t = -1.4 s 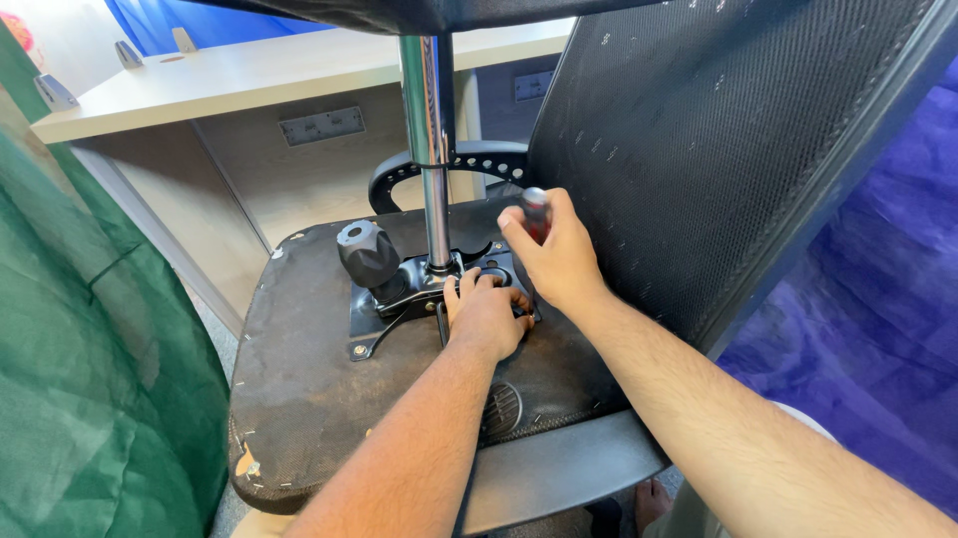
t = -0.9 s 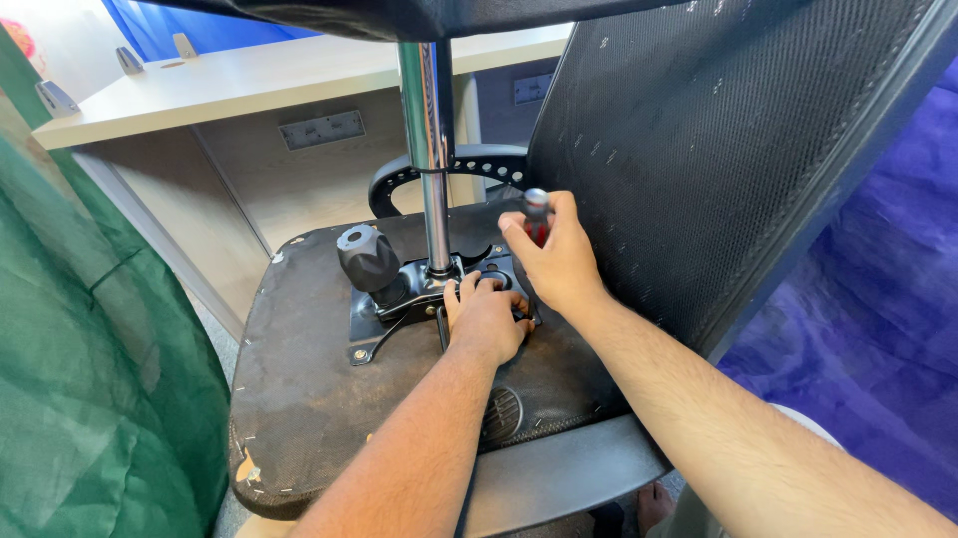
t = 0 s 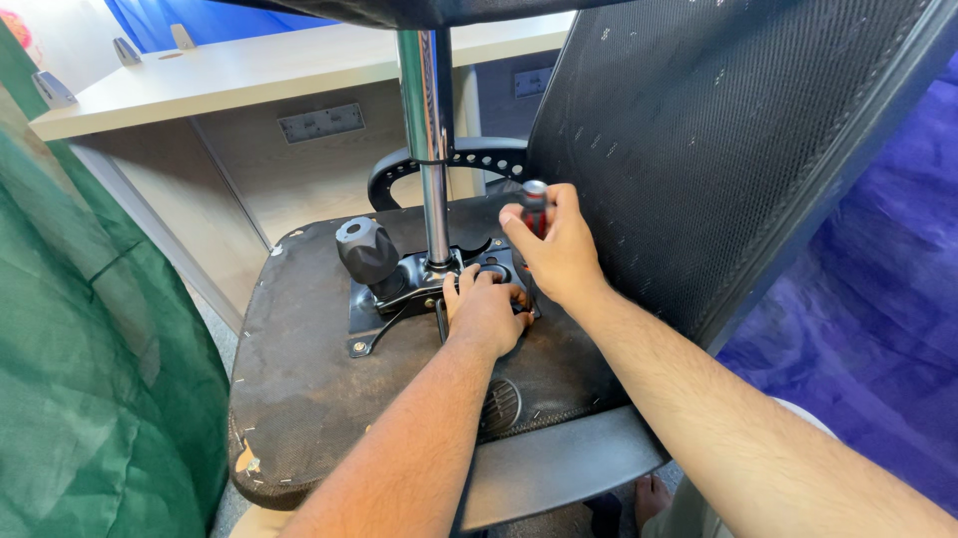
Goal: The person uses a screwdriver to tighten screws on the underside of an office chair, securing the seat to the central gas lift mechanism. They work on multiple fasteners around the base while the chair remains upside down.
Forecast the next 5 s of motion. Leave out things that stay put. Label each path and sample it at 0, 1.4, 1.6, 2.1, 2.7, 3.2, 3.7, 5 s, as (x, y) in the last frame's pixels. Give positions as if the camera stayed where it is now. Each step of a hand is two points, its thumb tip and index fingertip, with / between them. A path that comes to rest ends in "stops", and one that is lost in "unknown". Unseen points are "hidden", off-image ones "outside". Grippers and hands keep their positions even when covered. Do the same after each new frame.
red and black screwdriver: (534, 223) (538, 229) (537, 230) (530, 232) (513, 219) (513, 211) (520, 210) (522, 217)
right hand: (510, 215)/(531, 203) (535, 208)/(525, 204) (534, 208)/(522, 205) (531, 214)/(509, 203) (498, 225)/(502, 192) (504, 219)/(506, 200) (503, 217)/(508, 204) (511, 215)/(520, 186)

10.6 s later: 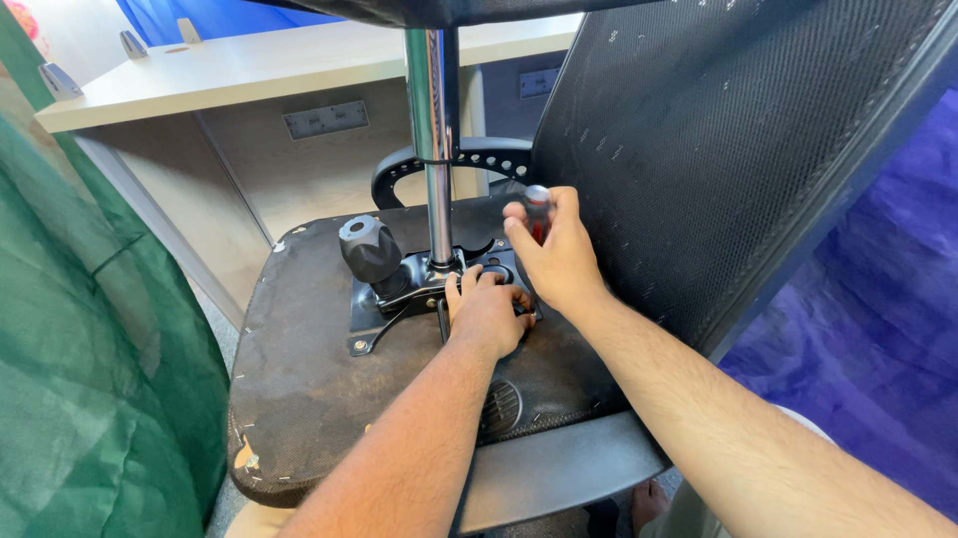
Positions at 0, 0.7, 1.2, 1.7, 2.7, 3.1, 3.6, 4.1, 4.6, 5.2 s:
red and black screwdriver: (537, 226) (530, 218) (530, 218) (531, 216) (530, 217) (520, 234) (530, 236) (530, 225) (543, 230) (521, 215)
right hand: (514, 217)/(532, 202) (511, 223)/(528, 198) (515, 217)/(523, 203) (515, 215)/(519, 196) (512, 222)/(524, 187) (495, 234)/(507, 221) (497, 229)/(522, 211) (502, 221)/(520, 208) (513, 224)/(539, 207) (505, 219)/(513, 218)

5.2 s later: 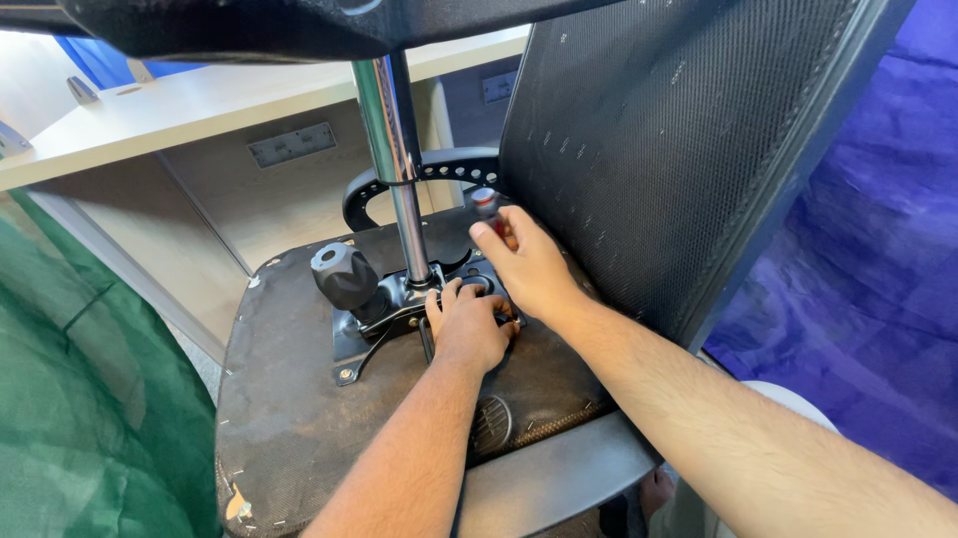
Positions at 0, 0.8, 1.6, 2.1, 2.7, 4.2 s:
red and black screwdriver: (491, 223) (514, 230) (490, 233) (500, 230) (552, 225) (585, 375)
left hand: (514, 329)/(507, 311) (515, 331)/(510, 316) (514, 330)/(507, 314) (514, 333)/(508, 319) (513, 335)/(502, 307) (482, 359)/(461, 313)
right hand: (475, 229)/(484, 226) (480, 231)/(512, 204) (476, 243)/(478, 215) (480, 229)/(487, 227) (529, 196)/(530, 207) (546, 318)/(526, 315)

